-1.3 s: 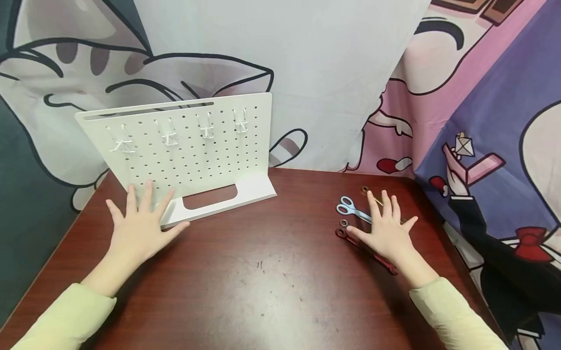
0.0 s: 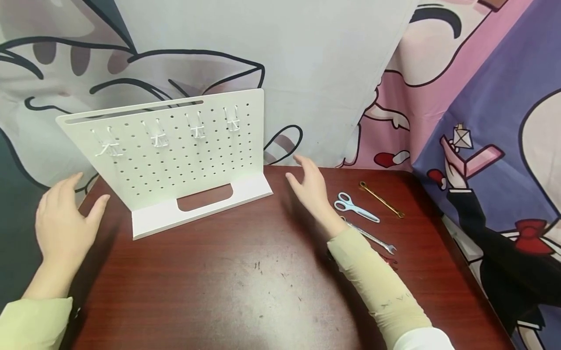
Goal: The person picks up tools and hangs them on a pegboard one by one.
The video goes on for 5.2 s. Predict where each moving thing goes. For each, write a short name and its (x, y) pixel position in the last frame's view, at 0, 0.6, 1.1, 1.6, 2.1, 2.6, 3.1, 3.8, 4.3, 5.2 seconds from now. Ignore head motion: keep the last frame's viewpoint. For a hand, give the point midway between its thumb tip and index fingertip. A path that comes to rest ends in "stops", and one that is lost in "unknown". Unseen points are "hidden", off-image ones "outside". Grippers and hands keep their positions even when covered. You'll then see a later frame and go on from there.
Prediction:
white pegboard: (182, 156) (182, 156) (182, 156) (183, 156) (191, 155) (220, 152) (252, 150) (276, 155) stops
left hand: (86, 183) (98, 181) (111, 186) (108, 185) (118, 181) (151, 170) (183, 163) (205, 163) (204, 162) (205, 97)
right hand: (290, 163) (264, 148) (257, 147) (257, 147) (264, 148) (288, 151) (315, 155) (337, 165) stops

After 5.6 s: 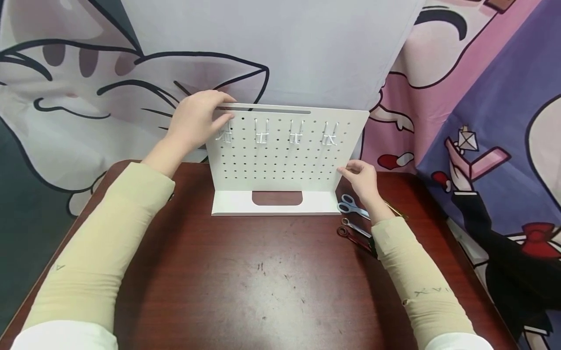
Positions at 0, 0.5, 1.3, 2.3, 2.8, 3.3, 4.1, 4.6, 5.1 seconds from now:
gold wrench: (388, 204) (388, 204) (388, 204) (383, 200) (384, 201) (384, 198) (359, 177) (341, 168) (332, 164)
right hand: (341, 167) (348, 167) (379, 187) (383, 199) (383, 201) (382, 196) (358, 178) (341, 168) (331, 163)

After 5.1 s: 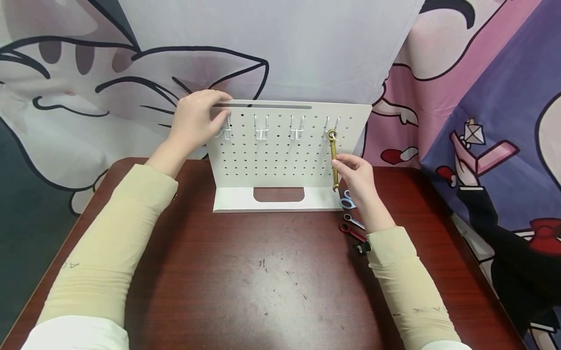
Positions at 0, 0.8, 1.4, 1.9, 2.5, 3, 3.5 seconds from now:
gold wrench: (334, 160) (326, 155) stops
light blue scissors: (350, 201) (350, 201) (350, 201) (350, 201) (357, 205) stops
right hand: (333, 159) (325, 156) (347, 178) (361, 197) (366, 207) (368, 210) (369, 211)

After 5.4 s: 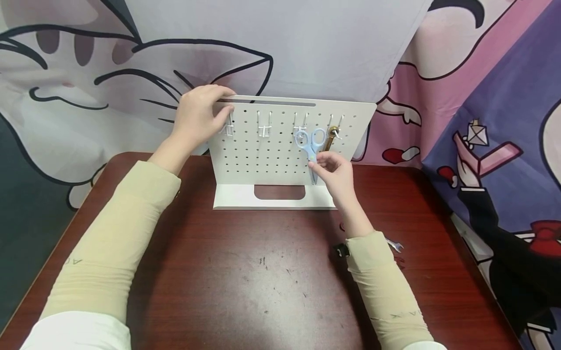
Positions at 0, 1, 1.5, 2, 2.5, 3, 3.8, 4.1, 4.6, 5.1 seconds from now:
light blue scissors: (311, 154) (300, 146) stops
silver wrench: (390, 242) (390, 242) (390, 242) (390, 242) (390, 242) (390, 242) (370, 231) stops
right hand: (311, 161) (295, 155) (298, 161) (314, 185) (335, 201) (353, 213) (368, 227) stops

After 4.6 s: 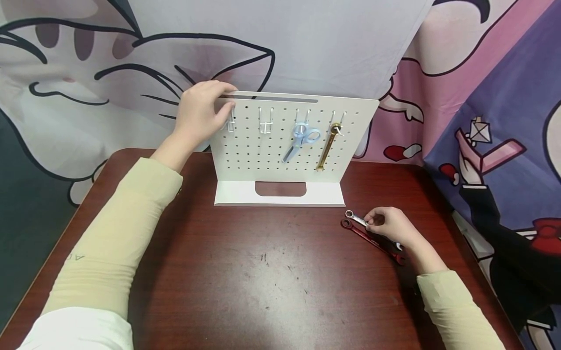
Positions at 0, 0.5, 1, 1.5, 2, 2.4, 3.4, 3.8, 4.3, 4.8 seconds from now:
silver wrench: (373, 229) (373, 230) (368, 225) (346, 211) (315, 198) (294, 190) (271, 163) (269, 159) (265, 155) (264, 150)
right hand: (367, 227) (368, 228) (362, 224) (341, 211) (310, 197) (289, 188) (268, 156) (266, 151) stops

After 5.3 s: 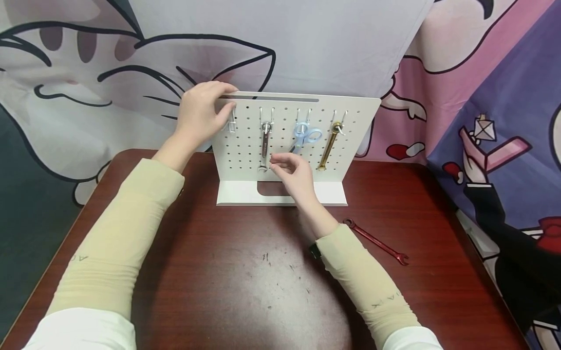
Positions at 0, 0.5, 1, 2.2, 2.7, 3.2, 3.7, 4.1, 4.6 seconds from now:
red wrench: (376, 241) (376, 241) (376, 241) (376, 241) (364, 239) (366, 239) (367, 240) (367, 240) (361, 239)
right hand: (270, 161) (287, 181) (309, 204) (359, 229) (366, 234) stops

